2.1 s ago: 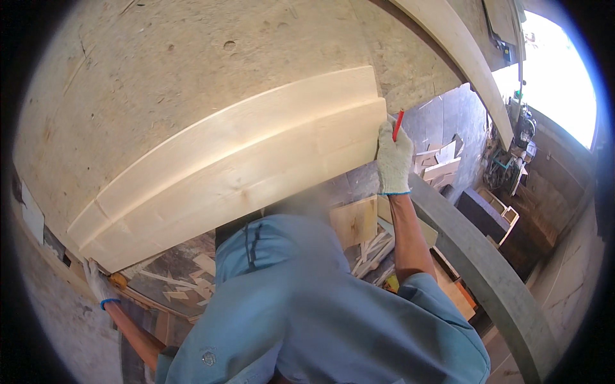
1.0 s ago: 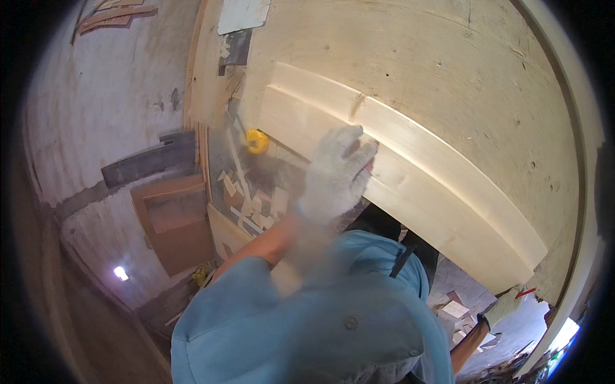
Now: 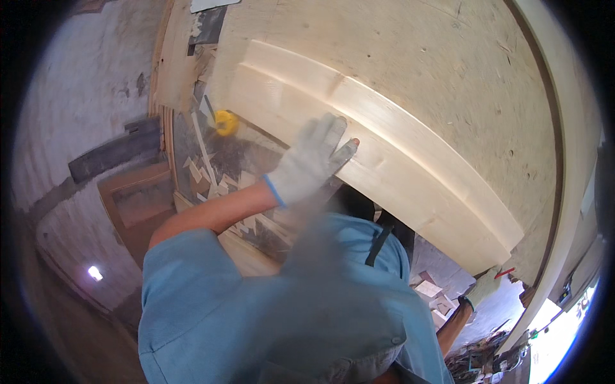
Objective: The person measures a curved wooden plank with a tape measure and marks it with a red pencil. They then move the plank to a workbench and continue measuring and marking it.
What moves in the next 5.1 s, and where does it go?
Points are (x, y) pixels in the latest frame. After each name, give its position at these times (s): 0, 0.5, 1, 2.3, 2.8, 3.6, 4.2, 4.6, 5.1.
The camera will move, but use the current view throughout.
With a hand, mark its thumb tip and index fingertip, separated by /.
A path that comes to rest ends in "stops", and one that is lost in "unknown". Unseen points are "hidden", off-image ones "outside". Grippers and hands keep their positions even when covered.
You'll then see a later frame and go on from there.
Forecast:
red pencil: (504, 274) (538, 262) (281, 29) (484, 209) (521, 268) (508, 269) (535, 257) (511, 254) (511, 284)
short curved wooden plank: (375, 173) (362, 163) (327, 119) (376, 165) (398, 187) (399, 189) (446, 126) (421, 103) (421, 103)
short curved wooden plank with dark streak: (396, 125) (396, 125) (396, 125) (396, 125) (396, 125) (396, 125) (396, 125) (387, 141) (383, 165)
left hand: (336, 166)/(355, 141) (340, 160)/(358, 140) (348, 161)/(356, 131) (324, 154)/(350, 132) (309, 152)/(337, 127) (314, 159)/(341, 141) (309, 37)/(309, 16) (258, 69)/(240, 58) (231, 81)/(231, 85)
right hand: (496, 266)/(493, 264) (532, 242)/(523, 243) (256, 35)/(273, 46) (470, 206)/(460, 191) (510, 256)/(510, 251) (500, 265)/(492, 265) (532, 242)/(524, 239) (504, 248)/(508, 244) (507, 274)/(502, 273)

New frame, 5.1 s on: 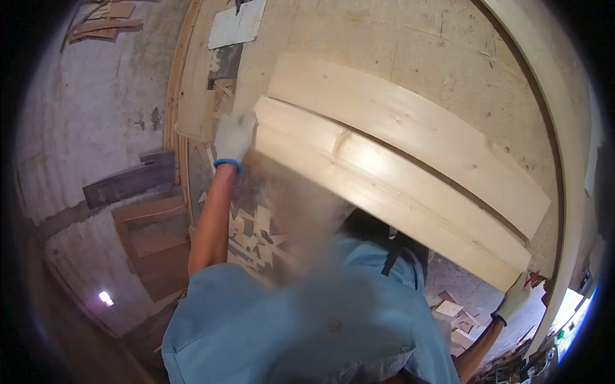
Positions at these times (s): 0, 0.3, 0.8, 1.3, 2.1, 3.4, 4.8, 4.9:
red pencil: (529, 279) (530, 262) (533, 265) (532, 258) (529, 245) (537, 253) (557, 204) (523, 145)
short curved wooden plank with dark streak: (394, 187) (400, 168) (394, 168) (397, 188) (401, 189) (383, 175) (398, 164) (403, 165)
left hand: (252, 113)/(251, 118) (269, 97)/(264, 102) (267, 90)/(261, 88) (253, 101)/(253, 97) (242, 92)/(238, 87) (266, 93)/(262, 88) (374, 138)/(380, 118) (376, 140)/(379, 118)
right hand: (525, 271)/(519, 272) (526, 255)/(525, 255) (529, 254)/(527, 255) (521, 254)/(525, 253) (524, 241)/(529, 234) (530, 248)/(531, 246) (555, 194)/(548, 189) (520, 134)/(510, 132)

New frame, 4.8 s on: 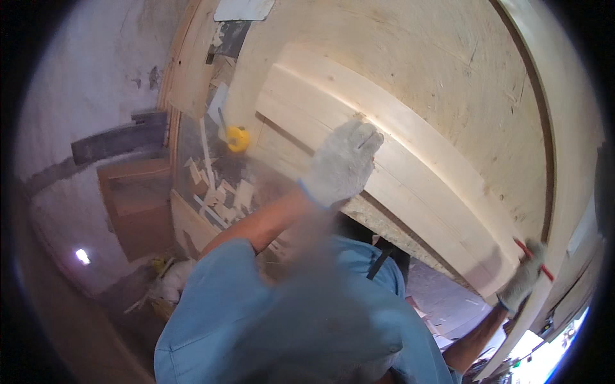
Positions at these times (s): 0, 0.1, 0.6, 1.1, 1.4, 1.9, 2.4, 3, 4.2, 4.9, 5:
red pencil: (534, 260) (519, 202) (314, 53) (357, 85) (462, 182) (521, 267) (528, 286) (502, 286) (440, 310) (555, 311) (559, 299)
short curved wooden plank: (404, 123) (404, 123) (404, 123) (404, 123) (404, 123) (404, 123) (404, 123) (427, 155) (419, 168) hidden (593, 240)
short curved wooden plank with dark streak: (389, 173) (390, 175) (350, 140) (383, 171) (387, 172) (398, 186) (402, 188) (430, 233) (411, 244) (584, 254) (585, 237)
long curved wooden plank: (562, 134) (562, 134) (562, 134) (562, 134) (562, 134) (562, 134) (562, 134) (562, 134) (562, 134) (562, 249) (554, 243)
left hand: (372, 157)/(383, 139) (373, 159)/(383, 138) (378, 169)/(386, 146) (367, 167)/(379, 147) (363, 158)/(379, 137) (353, 151)/(366, 128) (347, 140)/(362, 119) (366, 235)/(369, 224) (396, 275)/(399, 273) (534, 244)/(534, 245) (538, 231)/(538, 234)
right hand: (535, 251)/(530, 243) (520, 191)/(510, 184) (294, 53)/(299, 61) (336, 91)/(335, 89) (449, 179)/(436, 163) (510, 262)/(509, 253) (522, 278)/(520, 276) (494, 281)/(489, 279) (440, 308)/(438, 305) (555, 303)/(548, 302) (557, 300)/(552, 301)

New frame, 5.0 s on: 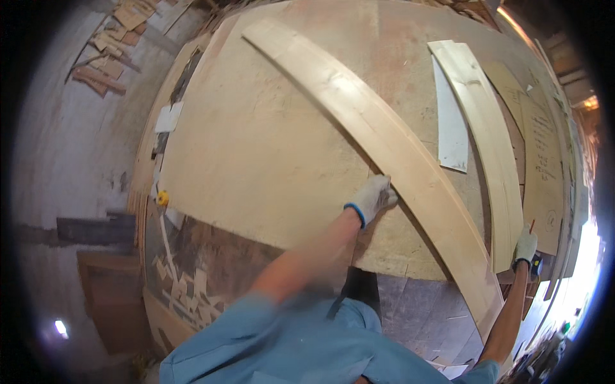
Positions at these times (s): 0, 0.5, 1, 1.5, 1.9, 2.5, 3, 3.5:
red pencil: (531, 228) (491, 284) (480, 290) (403, 276) (411, 249) (403, 214) (350, 205) hidden
yellow tape measure: (162, 198) (162, 198) (162, 198) (162, 198) (162, 198) (165, 186) (156, 185) (224, 243)
short curved wooden plank: (500, 134) (495, 123) stops
long curved wooden plank: (408, 168) (414, 171) (355, 180) (257, 215) (257, 188) (276, 177) (262, 192) (299, 236)
left hand: (392, 178)/(399, 181) (396, 165)/(400, 172) (350, 205)/(359, 207) (232, 223)/(241, 225) (233, 198)/(237, 188) (178, 192)/(173, 185) (162, 184)/(161, 180) (222, 223)/(230, 231)
right hand: (529, 229)/(526, 238) (492, 277)/(493, 274) (478, 284)/(479, 278) (394, 272)/(396, 280) (401, 239)/(402, 243) (395, 207)/(398, 221) (340, 206)/(347, 211) (351, 229)/(350, 230)

